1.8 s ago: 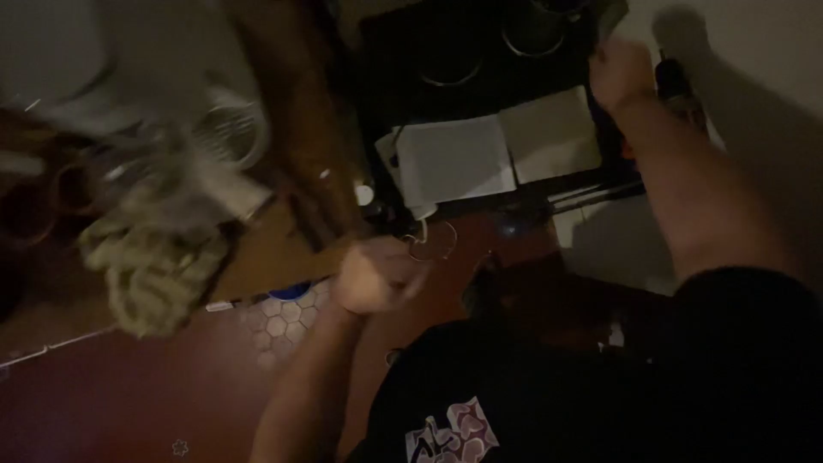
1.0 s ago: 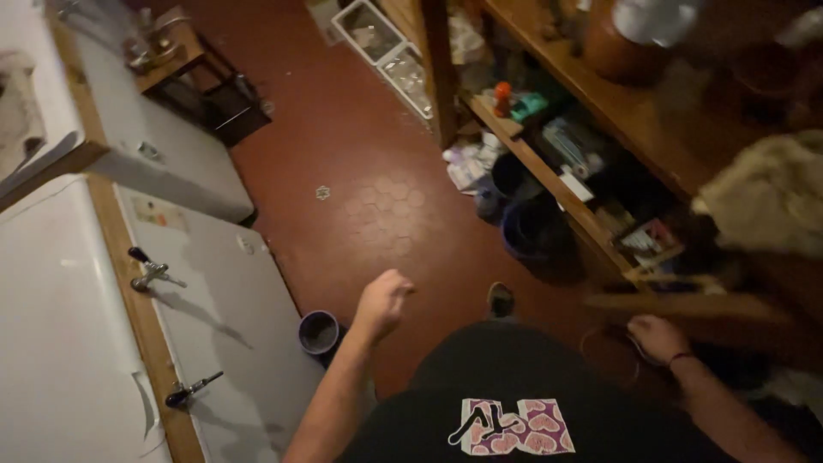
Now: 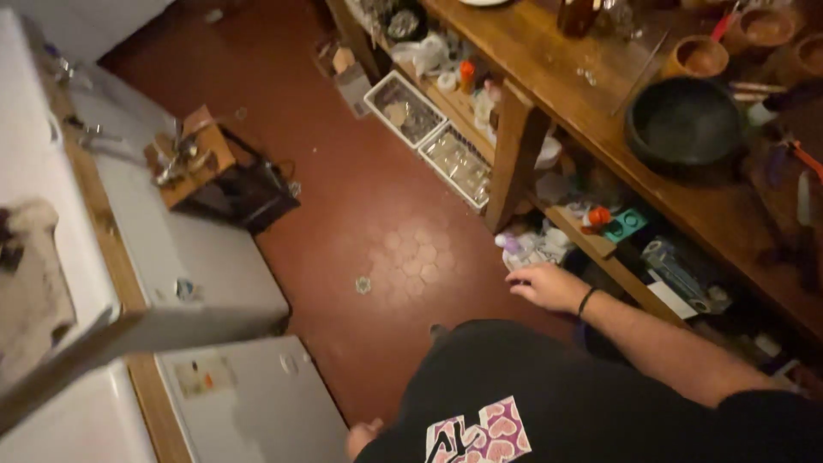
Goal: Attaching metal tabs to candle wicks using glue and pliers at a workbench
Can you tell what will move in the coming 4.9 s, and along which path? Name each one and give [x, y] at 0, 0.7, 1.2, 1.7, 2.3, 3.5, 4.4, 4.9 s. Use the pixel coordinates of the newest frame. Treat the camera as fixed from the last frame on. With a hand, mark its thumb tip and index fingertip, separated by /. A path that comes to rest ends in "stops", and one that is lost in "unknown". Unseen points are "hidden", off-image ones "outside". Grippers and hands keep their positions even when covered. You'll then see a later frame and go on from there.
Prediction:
coil of beige candle wick: hidden [442, 68] [442, 68] [442, 68] [448, 66] [418, 129] [359, 65] [364, 64]
right hand: [512, 289]/[504, 280] [463, 298]/[456, 296] [453, 227]/[447, 219] [455, 196]/[452, 197] [447, 194]/[446, 201] [434, 195]/[430, 188] [410, 147]/[411, 145] [423, 184]/[426, 194]

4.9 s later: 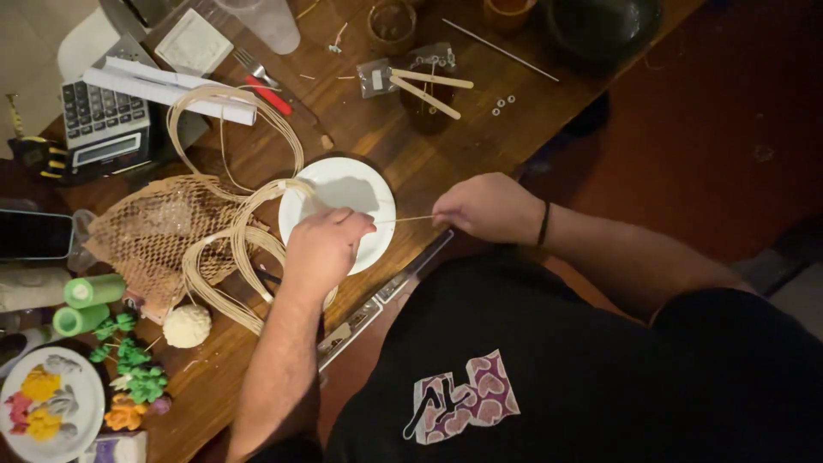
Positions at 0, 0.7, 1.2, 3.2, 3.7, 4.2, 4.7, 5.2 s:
coil of beige candle wick: [280, 242] [284, 247] [285, 243] hidden hidden hidden [397, 283] [305, 271]
left hand: [368, 228]/[367, 234] [326, 240]/[306, 225] [301, 257]/[282, 243] unknown
right hand: [435, 219]/[445, 219] [415, 242]/[414, 212] [402, 249]/[394, 242] unknown

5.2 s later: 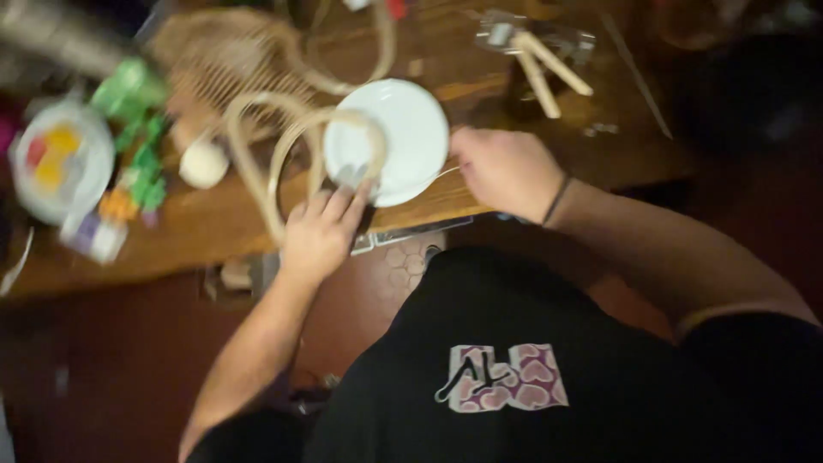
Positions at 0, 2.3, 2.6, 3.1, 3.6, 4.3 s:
black wick trimmer scissors: hidden hidden [513, 199] [484, 196] [482, 198] [484, 205]
left hand: [355, 214]/[366, 190] [418, 135]/[418, 134] [413, 148]/[420, 145] [407, 159]/[418, 156] [415, 171]/[414, 156] [411, 197]/[437, 193]

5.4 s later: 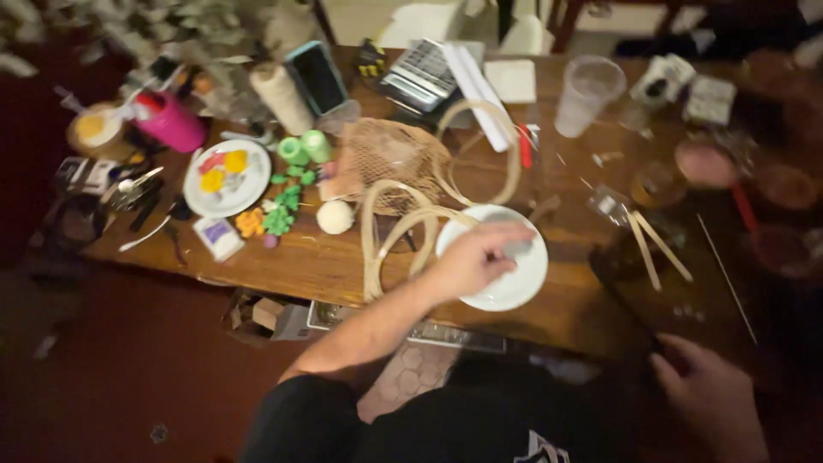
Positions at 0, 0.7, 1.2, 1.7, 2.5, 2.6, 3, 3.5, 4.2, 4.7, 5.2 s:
black wick trimmer scissors: [630, 309] [614, 293] [614, 293] [614, 293] [614, 293] [614, 293] [614, 293] [614, 293] [609, 293] [555, 319] [537, 310]
short beige wick lengths: hidden hidden [563, 306] [491, 233] [509, 243] [511, 243] [503, 223] [495, 229] [494, 236] [490, 234] [488, 233]
left hand: [514, 266]/[534, 236] [531, 339]/[558, 331] [497, 307]/[540, 308] [486, 234]/[486, 211] [510, 258]/[509, 245] [512, 259]/[513, 247] [508, 231]/[509, 223] [495, 225]/[494, 223] [491, 226]/[489, 229] [483, 224]/[481, 229] [483, 226]/[482, 229]
right hand: [659, 362]/[664, 336] [564, 343]/[578, 305] [607, 300]/[597, 310] [513, 254]/[510, 233] [517, 221]/[513, 222] [520, 219]/[515, 220] [522, 238]/[513, 231] [511, 262]/[508, 247] [633, 345]/[638, 316] [579, 374]/[571, 364] [564, 354]/[561, 358]

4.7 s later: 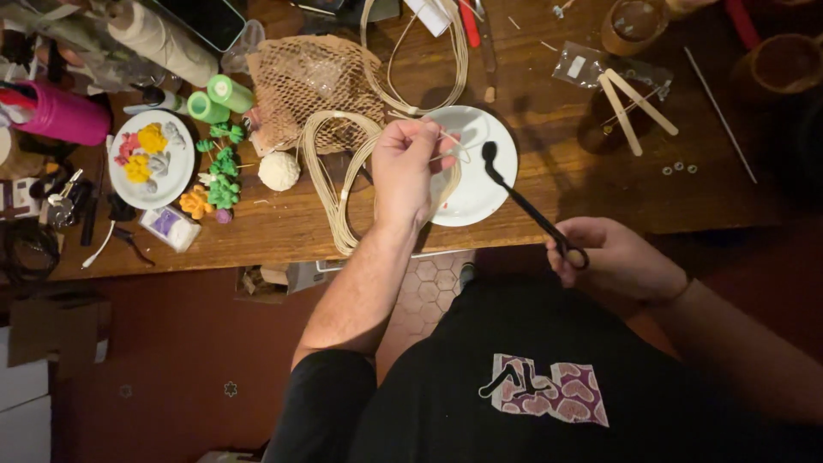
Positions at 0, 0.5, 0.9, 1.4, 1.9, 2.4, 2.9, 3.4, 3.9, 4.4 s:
black wick trimmer scissors: [531, 210] [511, 205] [509, 203] [506, 202] [505, 205] [547, 201] [524, 212] [467, 208] [472, 199] [489, 190]
short beige wick lengths: [444, 135] [441, 135] [441, 135] [439, 136] [437, 137] [420, 151] [423, 136] [377, 159] [376, 158] [391, 156]
left hand: [433, 126]/[431, 133] [434, 128]/[434, 133] [433, 128]/[433, 133] [432, 129]/[432, 135] [433, 133]/[430, 139] [418, 171]/[427, 163] [421, 131]/[427, 132] [356, 152]/[364, 154] [351, 155]/[359, 156] [379, 137]/[381, 135]
right hand: [563, 260]/[556, 250] [545, 244]/[545, 247] [546, 241]/[543, 247] [534, 242]/[542, 243] [542, 245]/[539, 238] [581, 253]/[575, 232] [559, 260]/[549, 255] [510, 230]/[513, 242] [510, 216]/[520, 231] [527, 233]/[523, 231]

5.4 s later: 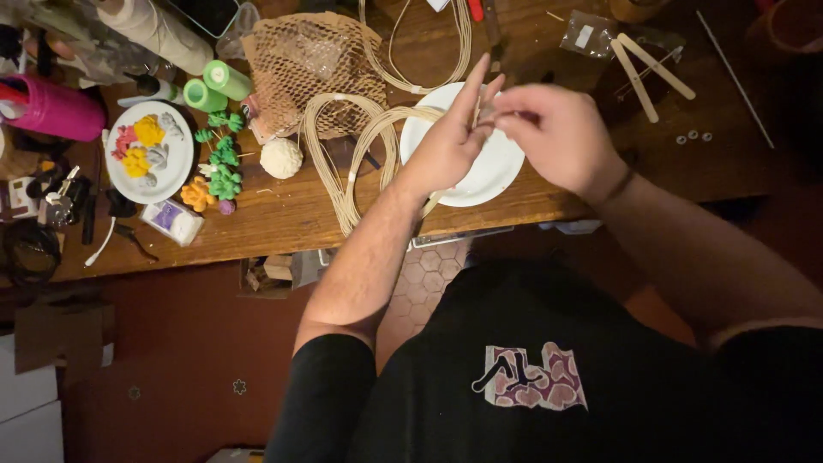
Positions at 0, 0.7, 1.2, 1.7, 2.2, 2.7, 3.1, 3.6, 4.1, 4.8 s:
black wick trimmer scissors: hidden hidden hidden hidden hidden [578, 125] [590, 118] [521, 134] [453, 110] [481, 125]
short beige wick lengths: [486, 113] [477, 81] [471, 86] [483, 78] [445, 45] [396, 33] [382, 29] [374, 29] [370, 26] [364, 25]
left hand: [487, 129]/[483, 58] [480, 102]/[469, 68] [477, 100]/[482, 98] [485, 105]/[486, 95] [451, 68]/[454, 58] [409, 44]/[412, 38] [396, 39]/[399, 32] [388, 37]/[383, 37] [387, 34]/[382, 34] [380, 36]/[374, 33]
right hand: [502, 124]/[489, 107] [480, 84]/[479, 59] [480, 84]/[472, 64] [493, 54]/[483, 52] [501, 48]/[503, 26] [598, 187]/[597, 161] [626, 171]/[625, 140] [551, 180]/[541, 173] [496, 137]/[472, 155] [509, 167]/[505, 165]

